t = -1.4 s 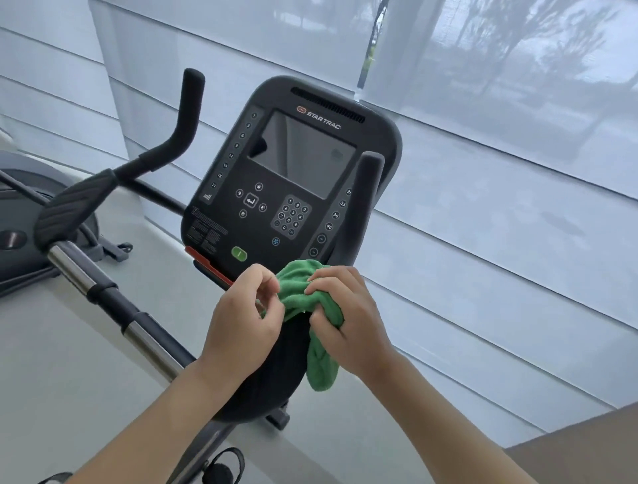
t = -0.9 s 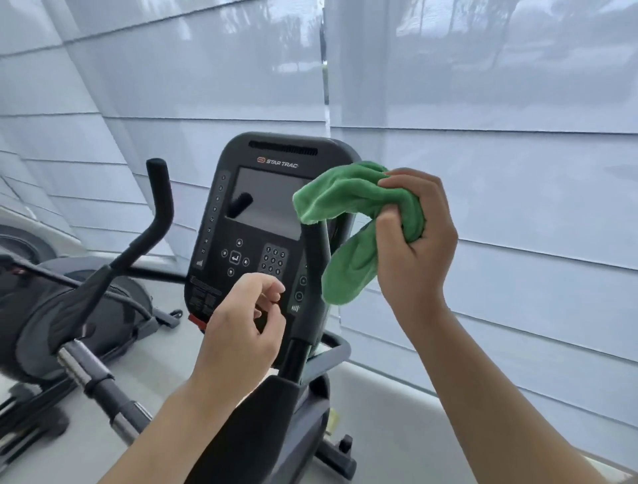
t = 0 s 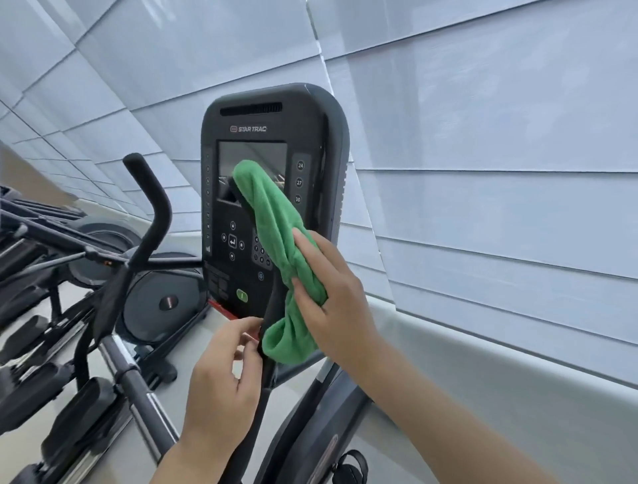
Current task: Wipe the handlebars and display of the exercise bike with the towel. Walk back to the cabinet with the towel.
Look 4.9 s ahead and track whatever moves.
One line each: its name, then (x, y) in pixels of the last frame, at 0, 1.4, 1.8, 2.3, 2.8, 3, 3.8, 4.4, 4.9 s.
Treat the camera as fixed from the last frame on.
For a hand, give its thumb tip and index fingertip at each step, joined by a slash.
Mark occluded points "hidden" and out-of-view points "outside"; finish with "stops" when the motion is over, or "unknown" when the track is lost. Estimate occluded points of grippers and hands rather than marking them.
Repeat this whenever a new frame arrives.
green towel: (285, 254) (300, 287) (285, 337) (241, 408) outside outside outside outside hidden
left hand: (250, 343)/(266, 324) (247, 344)/(262, 328) (236, 354)/(243, 328) outside outside outside outside outside unknown
right hand: (299, 279)/(298, 231) (303, 314)/(293, 277) (286, 369)/(270, 332) (250, 471)/(222, 426) outside outside outside outside unknown

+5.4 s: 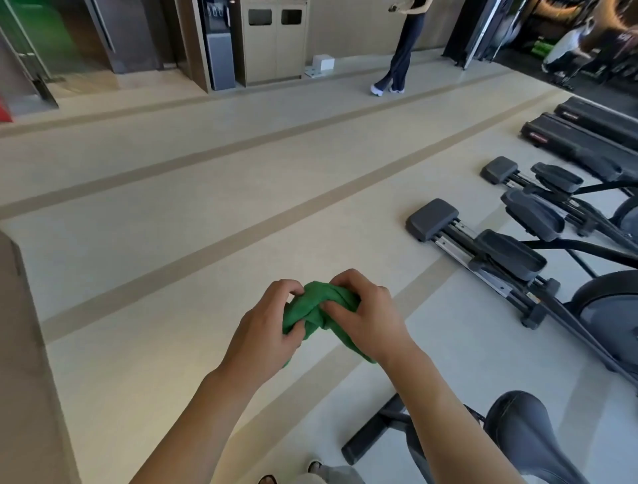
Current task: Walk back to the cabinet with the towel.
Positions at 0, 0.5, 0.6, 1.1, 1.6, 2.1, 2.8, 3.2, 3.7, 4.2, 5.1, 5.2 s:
green towel: (315, 307) (305, 246) (313, 229) (322, 178) (265, 140) (210, 108) (242, 80) (258, 69) (260, 67) (229, 45) (228, 23) (231, 20)
left hand: (301, 322)/(304, 296) (281, 244)/(287, 234) (288, 227)/(296, 217) (299, 175)/(310, 169) (248, 134)/(253, 129) (193, 102)/(197, 97) (228, 71)/(233, 67) (245, 59)/(249, 57) (249, 63)/(252, 58) (219, 45)/(219, 37) (223, 15)/(226, 11) (226, 10)/(229, 8)
right hand: (329, 304)/(333, 294) (317, 256)/(315, 227) (330, 239)/(325, 212) (337, 178)/(331, 164) (288, 145)/(279, 133) (232, 111)/(223, 99) (260, 87)/(253, 77) (276, 74)/(271, 66) (275, 69)/(273, 63) (244, 39)/(240, 36) (232, 30)/(232, 20) (234, 26)/(235, 19)

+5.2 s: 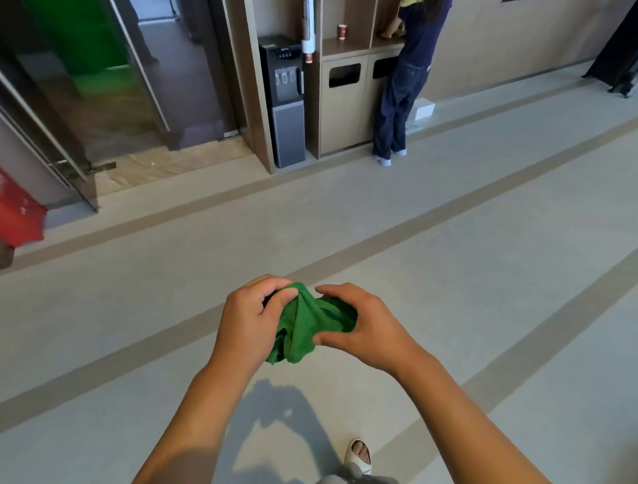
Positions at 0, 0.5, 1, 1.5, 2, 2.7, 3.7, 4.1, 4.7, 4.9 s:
green towel: (304, 320) (337, 239) (312, 176) (280, 141) (298, 122) (343, 90) (290, 52) (290, 50) (308, 30) (312, 28)
left hand: (291, 289)/(301, 293) (320, 216)/(329, 215) (300, 168)/(302, 162) (264, 128)/(265, 129) (278, 117)/(283, 115) (342, 90)/(336, 87) (288, 56)/(288, 50) (280, 49)/(283, 43) (300, 24)/(304, 23) (298, 20)/(304, 18)
right hand: (314, 338)/(316, 291) (362, 227)/(359, 229) (339, 162)/(337, 164) (312, 138)/(306, 132) (313, 104)/(312, 105) (337, 78)/(334, 77) (298, 42)/(297, 37) (301, 37)/(298, 32) (319, 33)/(316, 24) (323, 25)/(322, 22)

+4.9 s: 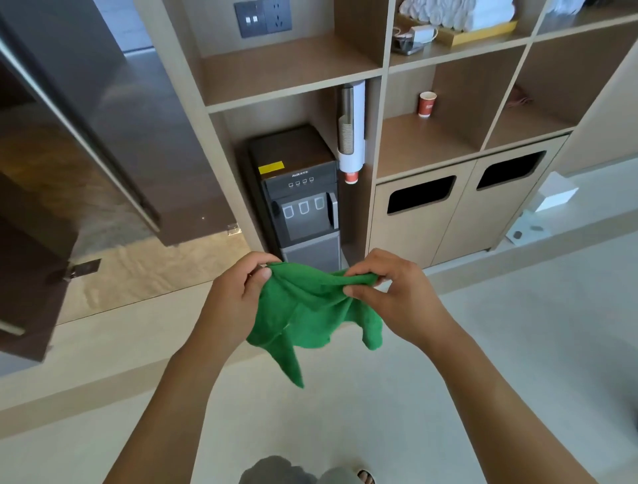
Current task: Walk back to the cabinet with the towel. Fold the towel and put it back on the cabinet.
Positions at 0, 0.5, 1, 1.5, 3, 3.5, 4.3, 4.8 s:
green towel: (307, 308) (313, 248) (289, 154) (301, 110) (296, 90) (300, 95) (288, 95) (291, 102)
left hand: (263, 269)/(281, 266) (298, 214)/(286, 203) (258, 151)/(261, 143) (265, 87)/(270, 80) (282, 68)/(276, 60) (257, 80)/(265, 71) (259, 83)/(268, 63) (275, 67)/(262, 64)
right hand: (348, 289)/(345, 281) (352, 198)/(352, 203) (330, 117)/(329, 126) (327, 88)/(326, 94) (295, 66)/(284, 62) (311, 49)/(301, 49) (310, 73)/(306, 69) (304, 62)/(302, 52)

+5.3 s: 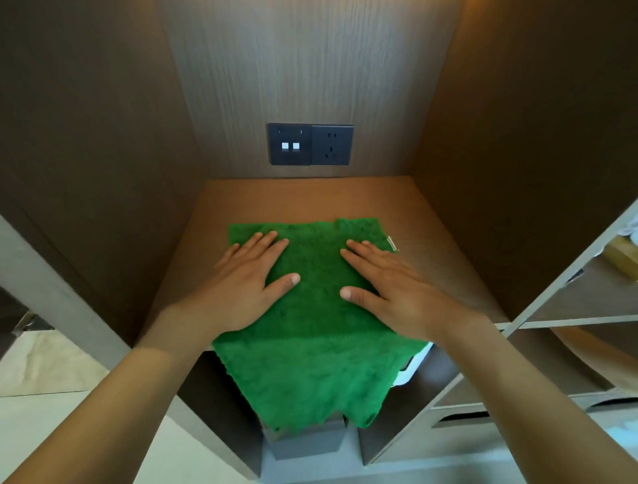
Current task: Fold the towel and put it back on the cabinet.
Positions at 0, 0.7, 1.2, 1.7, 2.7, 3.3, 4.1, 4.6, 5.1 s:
green towel: (315, 319) (319, 310) (315, 306) (319, 311) (322, 300) (308, 297) (316, 299) (326, 306) (317, 378)
left hand: (298, 272)/(288, 235) (313, 261)/(306, 226) (301, 289)/(300, 251) (305, 270)/(300, 236) (302, 260)/(297, 230) (293, 267)/(291, 234) (276, 346)/(277, 321) (240, 347)/(247, 333) (196, 411)/(193, 395)
right hand: (344, 290)/(342, 246) (336, 240)/(339, 212) (328, 278)/(330, 242) (328, 259)/(331, 228) (303, 209)/(314, 190) (352, 290)/(342, 269) (350, 335)/(337, 302) (393, 332)/(381, 309) (434, 368)/(423, 355)

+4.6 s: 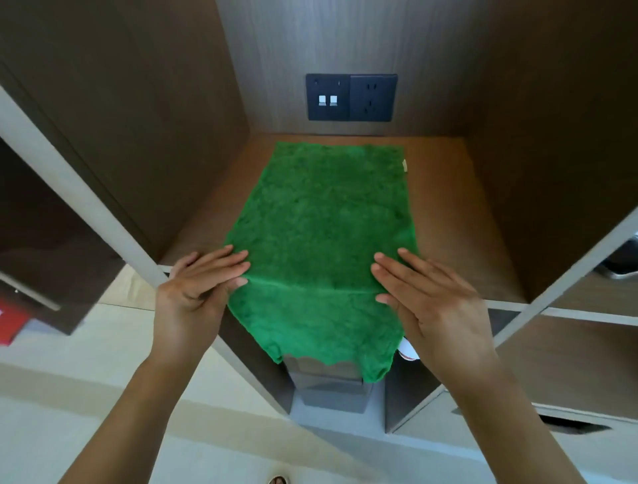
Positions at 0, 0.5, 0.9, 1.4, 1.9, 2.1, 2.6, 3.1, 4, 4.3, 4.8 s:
green towel: (321, 254) (280, 307) (133, 467) outside outside outside (311, 362) (331, 271) (332, 276) (340, 277) (339, 265)
left hand: (240, 279)/(246, 268) (172, 308)/(172, 296) outside (90, 481)/outside (216, 482)/(213, 475) (213, 445)/(210, 438) (222, 272)/(225, 267) (266, 218)/(273, 206) (315, 255)/(325, 222) (328, 221)/(336, 197) (326, 217)/(337, 195)
right hand: (384, 290)/(377, 266) (406, 326)/(396, 310) (321, 453)/(297, 435) outside outside (558, 475)/(532, 472) (458, 291)/(450, 283) (434, 219)/(427, 220) (339, 253)/(331, 223) (350, 217)/(340, 193) (368, 243)/(369, 210)

